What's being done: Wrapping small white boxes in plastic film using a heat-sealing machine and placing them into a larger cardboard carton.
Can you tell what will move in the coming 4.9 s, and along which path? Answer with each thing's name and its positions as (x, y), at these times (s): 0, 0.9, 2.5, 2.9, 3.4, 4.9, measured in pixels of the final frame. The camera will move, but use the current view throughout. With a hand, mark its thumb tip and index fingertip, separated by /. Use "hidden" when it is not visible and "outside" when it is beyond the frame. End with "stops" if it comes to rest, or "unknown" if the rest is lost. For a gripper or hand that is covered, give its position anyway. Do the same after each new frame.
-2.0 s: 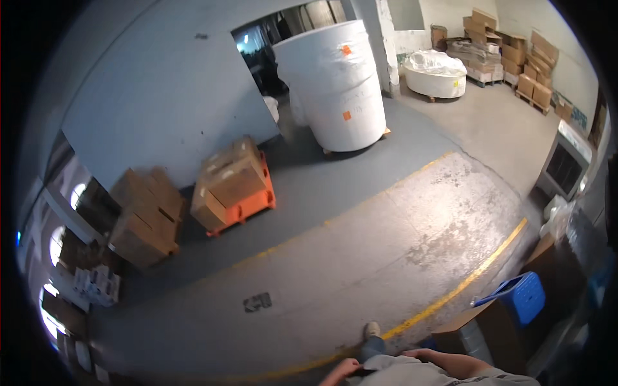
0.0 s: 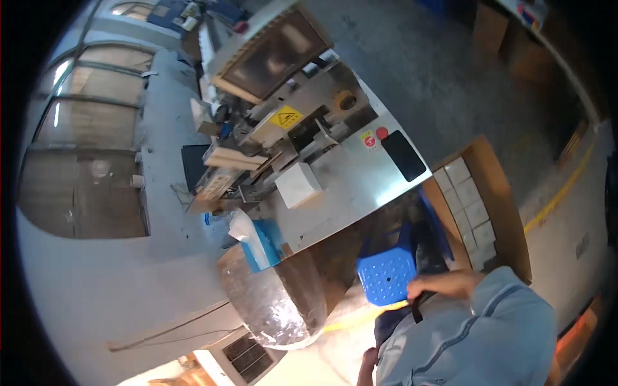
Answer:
white wrapped tissue pack: (298, 185) (298, 185) (348, 192) (336, 199) (361, 208) (486, 254)
left hand: (379, 351)/(378, 354) (336, 236)/(331, 227) (274, 193)/(276, 190) (256, 295)/(252, 294) (344, 219)/(338, 193) (356, 199)/(347, 185)
right hand: (411, 301)/(412, 297) (397, 199)/(407, 183) (347, 198)/(350, 169) (341, 214)/(341, 182) (387, 228)/(389, 207) (488, 251)/(490, 248)

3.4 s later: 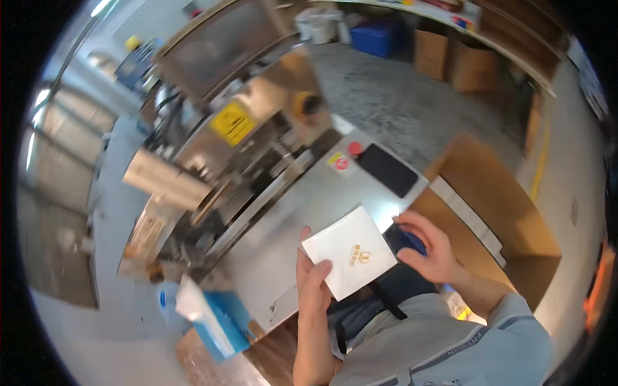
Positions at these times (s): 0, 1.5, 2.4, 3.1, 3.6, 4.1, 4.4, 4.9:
white wrapped tissue pack: (349, 253) (498, 265) hidden hidden hidden hidden hidden hidden
clear plastic bag: hidden hidden hidden (190, 304) (320, 307) (309, 304) (322, 300) (291, 274)
left hand: (333, 262)/(315, 232) (341, 240)/(325, 225) (202, 293)/(197, 288) (192, 312)/(194, 308) (298, 293)/(301, 295) (298, 293)/(290, 284) (313, 304)/(310, 297) (264, 266)/(267, 264)
right hand: (402, 258)/(397, 228) (499, 262)/(501, 258) (460, 211)/(456, 204) (348, 251)/(338, 233) (310, 279)/(312, 273) (326, 299)/(324, 292) (330, 295)/(330, 287) (302, 236)/(304, 234)

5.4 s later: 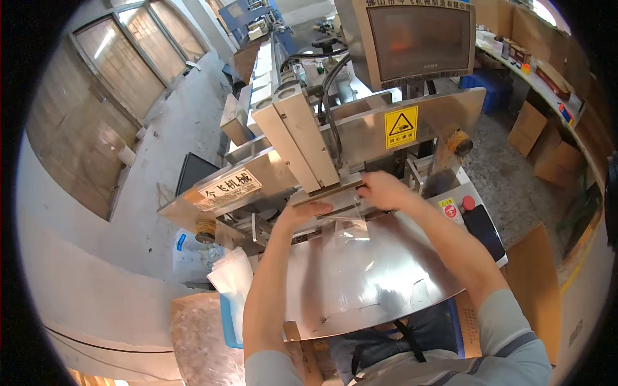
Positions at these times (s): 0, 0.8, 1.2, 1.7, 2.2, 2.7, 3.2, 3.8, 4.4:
white wrapped tissue pack: hidden hidden hidden hidden hidden (347, 238) (347, 238) (346, 238) (391, 283)
clear plastic bag: (346, 220) (345, 230) (342, 237) (348, 242) (348, 242) (352, 242) hidden hidden hidden
left hand: (327, 211)/(324, 205) (355, 246)/(342, 232) (383, 271)/(362, 252) (387, 278)/(365, 262) (385, 285)/(366, 272) (367, 293)/(333, 282) (360, 291)/(328, 280) (332, 242)/(327, 239) (320, 220)/(322, 221)
right hand: (358, 200)/(356, 192) (354, 222)/(350, 197) (344, 226)/(346, 200) (348, 222)/(348, 197) (343, 212)/(346, 188) (338, 203)/(340, 181) (385, 241)/(388, 220) (361, 239)/(375, 217) (411, 294)/(414, 249)

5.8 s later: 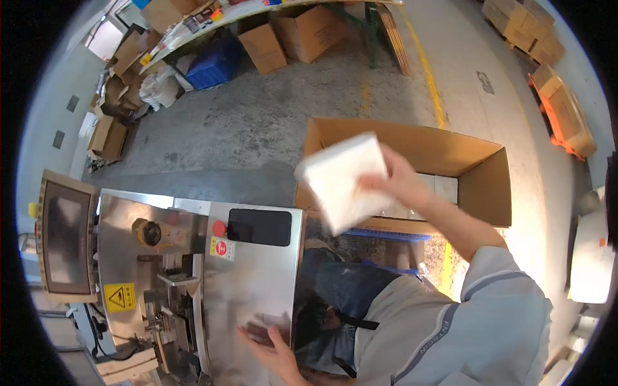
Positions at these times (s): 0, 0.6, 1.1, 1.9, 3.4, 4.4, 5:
white wrapped tissue pack: (343, 181) (334, 201) (324, 195) stops
clear plastic bag: hidden hidden hidden outside (285, 368) (225, 336) (220, 343)
clear plastic film offcut: (271, 326) (276, 326) (275, 352) hidden hidden hidden hidden
left hand: (274, 331)/(244, 329) (277, 329)/(252, 327) (248, 374)/(241, 369) outside (271, 381)/(271, 380) (214, 334)/(198, 333) (262, 335)/(242, 343)
right hand: (359, 186)/(356, 161) (346, 204)/(351, 212) (354, 202)/(354, 197) (281, 268)/(264, 256) (287, 349)/(283, 346) (210, 328)/(190, 319) (200, 336)/(178, 319)

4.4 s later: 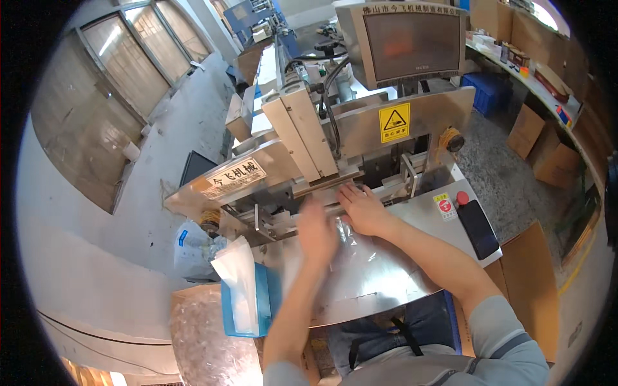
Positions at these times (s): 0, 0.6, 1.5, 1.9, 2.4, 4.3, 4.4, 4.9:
white wrapped tissue pack: (512, 262) (512, 262) (512, 262) (512, 262) (512, 262) (512, 262) (512, 262) (498, 282)
white wrapped tissue pack: hidden hidden (343, 236) (343, 236) (342, 235) (530, 255) (520, 246) (546, 256)
left hand: (347, 225)/(335, 207) (379, 273)/(358, 258) (351, 276)/(316, 266) (345, 275)/(317, 263) (328, 237)/(325, 235) (363, 279)/(357, 271) (371, 281)/(364, 274) (376, 280)/(371, 273)
right hand: (349, 218)/(346, 195) (339, 212)/(341, 182) (333, 200)/(337, 171) (380, 226)/(382, 207) (358, 228)/(364, 211) (504, 273)/(503, 275) (493, 272)/(502, 267) (465, 305)/(462, 294)

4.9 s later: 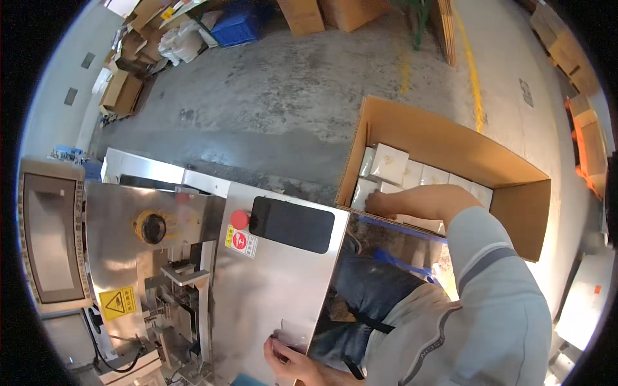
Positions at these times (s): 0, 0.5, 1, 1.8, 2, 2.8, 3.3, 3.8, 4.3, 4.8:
white wrapped tissue pack: (390, 195) (424, 214) (419, 203) (369, 197) (369, 197) (369, 197) hidden hidden hidden hidden
white wrapped tissue pack: (390, 164) (390, 164) (390, 164) (409, 169) (419, 176) (364, 184) hidden hidden hidden hidden
clear plastic film offcut: (295, 335) (289, 336) (291, 333) (289, 337) (289, 337) (285, 382) hidden hidden hidden hidden
left hand: (278, 344)/(270, 341) (277, 344)/(270, 340) (276, 344)/(270, 341) (275, 346)/(268, 342) (275, 345)/(267, 342) outside outside outside outside outside
right hand: (394, 217)/(380, 211) (422, 206)/(422, 191) (416, 194)/(422, 195) (408, 187)/(414, 156) (411, 187)/(426, 182) (381, 175)/(382, 182) (391, 155)/(391, 146) (333, 200)/(321, 174) outside outside

